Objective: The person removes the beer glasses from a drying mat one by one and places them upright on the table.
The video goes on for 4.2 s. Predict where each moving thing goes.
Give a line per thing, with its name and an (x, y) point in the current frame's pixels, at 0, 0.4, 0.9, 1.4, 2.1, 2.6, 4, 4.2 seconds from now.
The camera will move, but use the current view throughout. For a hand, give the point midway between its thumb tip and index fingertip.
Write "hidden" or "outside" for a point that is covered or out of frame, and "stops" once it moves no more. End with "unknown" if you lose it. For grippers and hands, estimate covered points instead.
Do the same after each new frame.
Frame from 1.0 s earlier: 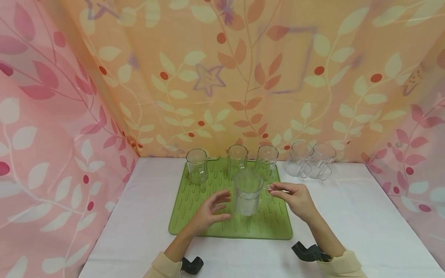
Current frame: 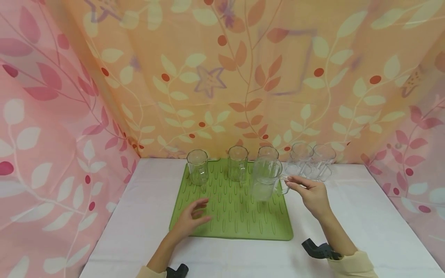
clear glass beer mug: (266, 179) (274, 174) (282, 169) (294, 161) (316, 145) (339, 141) (359, 152) (352, 159)
left hand: (208, 209) (199, 209) (191, 209) (182, 212) (177, 219) stops
right hand: (288, 182) (296, 178) (305, 174) (316, 167) (340, 149) (361, 147) (379, 161) (372, 167)

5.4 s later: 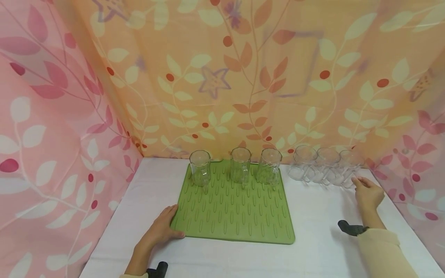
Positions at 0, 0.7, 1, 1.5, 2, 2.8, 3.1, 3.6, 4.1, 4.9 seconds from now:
right hand: (359, 178) (365, 185) (360, 186) (330, 183) (302, 180) (282, 178) (279, 178) (276, 177) (276, 174) (285, 176)

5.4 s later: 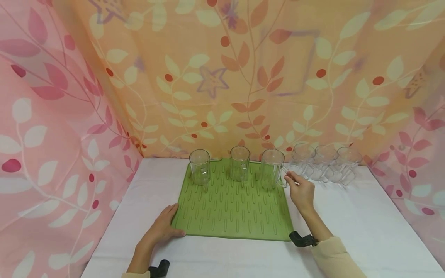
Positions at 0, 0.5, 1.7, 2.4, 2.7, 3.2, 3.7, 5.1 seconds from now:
clear glass beer mug: (271, 169) (270, 171) (251, 179) (247, 181) (246, 182) (248, 180) (248, 178) (238, 184)
right hand: (286, 175) (288, 177) (269, 186) (265, 189) (263, 188) (265, 188) (266, 189) (259, 195)

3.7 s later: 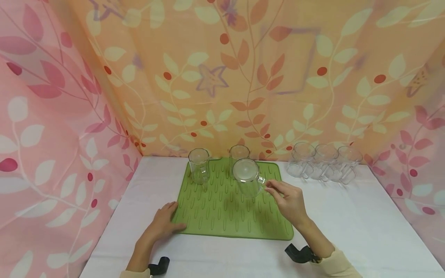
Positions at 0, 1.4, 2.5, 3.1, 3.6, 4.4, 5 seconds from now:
clear glass beer mug: (248, 178) (238, 183) (235, 192) (233, 195) stops
left hand: (179, 215) (212, 188) (221, 184) (228, 189) (227, 189) (225, 190) (226, 196)
right hand: (265, 188) (259, 194) (251, 205) (248, 208) (246, 208) (246, 204) (252, 194)

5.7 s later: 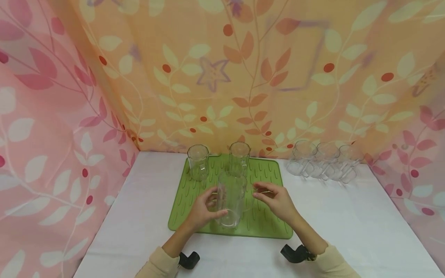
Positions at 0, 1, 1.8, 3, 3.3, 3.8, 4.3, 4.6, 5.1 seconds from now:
clear glass beer mug: (232, 200) (236, 202) (237, 202) (249, 191) (256, 186) (268, 180) (280, 178) (287, 177) (301, 174)
left hand: (223, 200) (228, 205) (229, 205) (224, 203) (218, 203) (208, 202) (197, 205) (191, 206) (182, 210)
right hand: (253, 191) (257, 198) (257, 199) (271, 192) (279, 188) (291, 185) (301, 184) (309, 183) (322, 184)

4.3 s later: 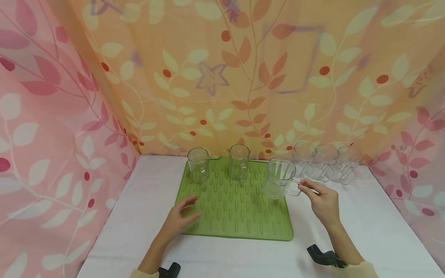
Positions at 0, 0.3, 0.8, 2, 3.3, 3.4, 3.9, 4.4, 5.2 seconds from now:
clear glass beer mug: (279, 179) (286, 178) (300, 176) (308, 181) stops
left hand: (197, 206) (191, 208) (182, 213) (177, 220) stops
right hand: (300, 185) (308, 184) (321, 184) (326, 189) (330, 188) (330, 188) (319, 183) (277, 180) (246, 173)

